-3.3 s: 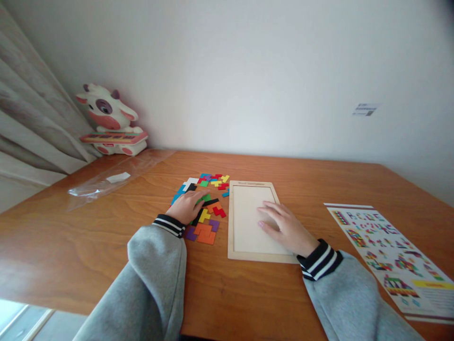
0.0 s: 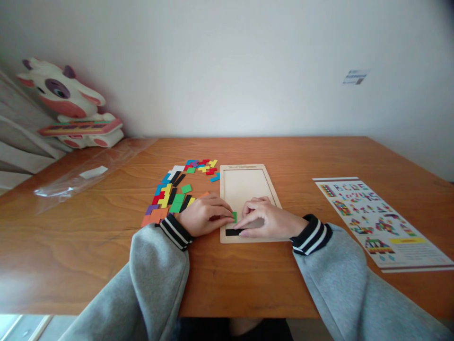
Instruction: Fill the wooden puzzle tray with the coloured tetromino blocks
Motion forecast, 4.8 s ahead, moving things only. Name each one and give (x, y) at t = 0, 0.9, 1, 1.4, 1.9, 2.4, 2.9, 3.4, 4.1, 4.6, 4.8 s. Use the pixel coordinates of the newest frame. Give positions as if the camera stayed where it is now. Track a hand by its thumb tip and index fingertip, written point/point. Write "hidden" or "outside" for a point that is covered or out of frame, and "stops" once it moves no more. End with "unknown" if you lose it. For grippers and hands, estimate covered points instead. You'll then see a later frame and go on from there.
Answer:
black bar block: (185, 203) (183, 200) (183, 200) (182, 198) (188, 197) (183, 197) (200, 205) (227, 218) (261, 188) (272, 212) (274, 215)
left hand: (233, 221)/(235, 219) (219, 199)/(223, 198) (203, 186)/(205, 181) (191, 199)/(180, 205) (191, 193)/(183, 203) (190, 194)/(183, 200) (187, 188)/(182, 197) (230, 214)/(222, 219) (194, 182)/(196, 192) (193, 188)/(190, 184) (192, 188)/(190, 183)
right hand: (239, 237)/(235, 230) (233, 232)/(233, 212) (233, 231)/(232, 212) (234, 222)/(233, 211) (234, 220)/(232, 212) (234, 218)/(234, 214) (234, 217)/(234, 215) (232, 220)/(231, 216) (264, 188)/(264, 184) (268, 208)/(265, 203) (264, 211)/(266, 205)

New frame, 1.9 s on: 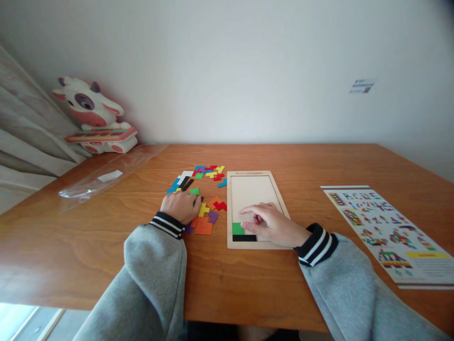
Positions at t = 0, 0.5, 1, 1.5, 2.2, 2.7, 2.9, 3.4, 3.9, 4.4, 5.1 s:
black bar block: (196, 201) (192, 201) (209, 210) (235, 223) (269, 194) (279, 219) (281, 222) (290, 228) stops
green square block: (194, 191) (194, 191) (194, 191) (194, 191) (196, 192) (197, 192) (197, 192) (217, 188) (275, 227) (277, 230) (282, 235)
left hand: (200, 197)/(192, 207) (199, 198)/(191, 204) (196, 193)/(191, 201) (238, 219)/(229, 224) (203, 187)/(205, 196) (202, 193)/(199, 189) (201, 193)/(199, 188) (223, 192)/(218, 185) (278, 233)/(276, 227) (282, 249)/(285, 239) (287, 253)/(290, 242)
right hand: (241, 225)/(240, 217) (241, 223)/(241, 220) (242, 223)/(241, 220) (240, 225)/(239, 222) (271, 194)/(271, 191) (275, 215)/(272, 210) (271, 218)/(273, 211) (279, 228)/(275, 218) (276, 206)/(276, 211) (277, 217)/(273, 213) (276, 210)/(273, 212)

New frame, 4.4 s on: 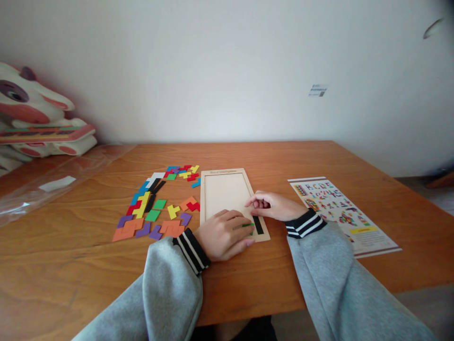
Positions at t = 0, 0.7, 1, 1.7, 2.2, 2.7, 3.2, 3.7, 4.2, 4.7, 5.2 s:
wooden puzzle tray: (228, 204) (228, 204) (228, 204) (228, 204) (230, 210) (227, 222) (225, 241) stops
green square block: (247, 225) (252, 230) (250, 284) stops
black bar block: (160, 187) (160, 187) (160, 187) (171, 190) (175, 188) (208, 204) (228, 216) (236, 206) (236, 205) (235, 197) (234, 197)
left hand: (252, 243)/(255, 233) (256, 247)/(260, 235) (225, 207)/(231, 202) (170, 192)/(173, 187) (174, 189)/(180, 185) (206, 206)/(213, 204) (220, 220)/(223, 219) (214, 209)/(217, 204) (208, 208)/(211, 194) (208, 209)/(210, 198) (168, 202)/(170, 195)
right hand: (248, 213)/(245, 209) (247, 206)/(246, 208) (246, 202)/(247, 207) (247, 199)/(246, 203) (250, 202)/(240, 187) (242, 205)/(235, 192) (228, 221)/(225, 213) (249, 198)/(235, 195) (233, 207)/(230, 195) (237, 196)/(240, 190) (240, 192)/(240, 190)

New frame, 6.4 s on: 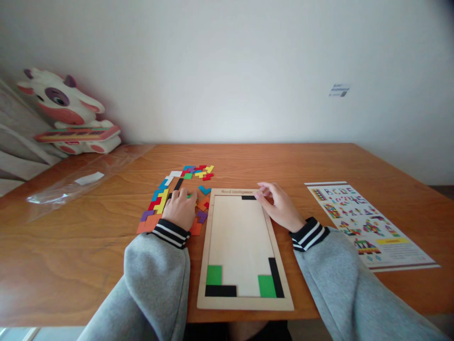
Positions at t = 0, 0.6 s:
left hand: (190, 202)/(196, 196) (197, 196)/(193, 197)

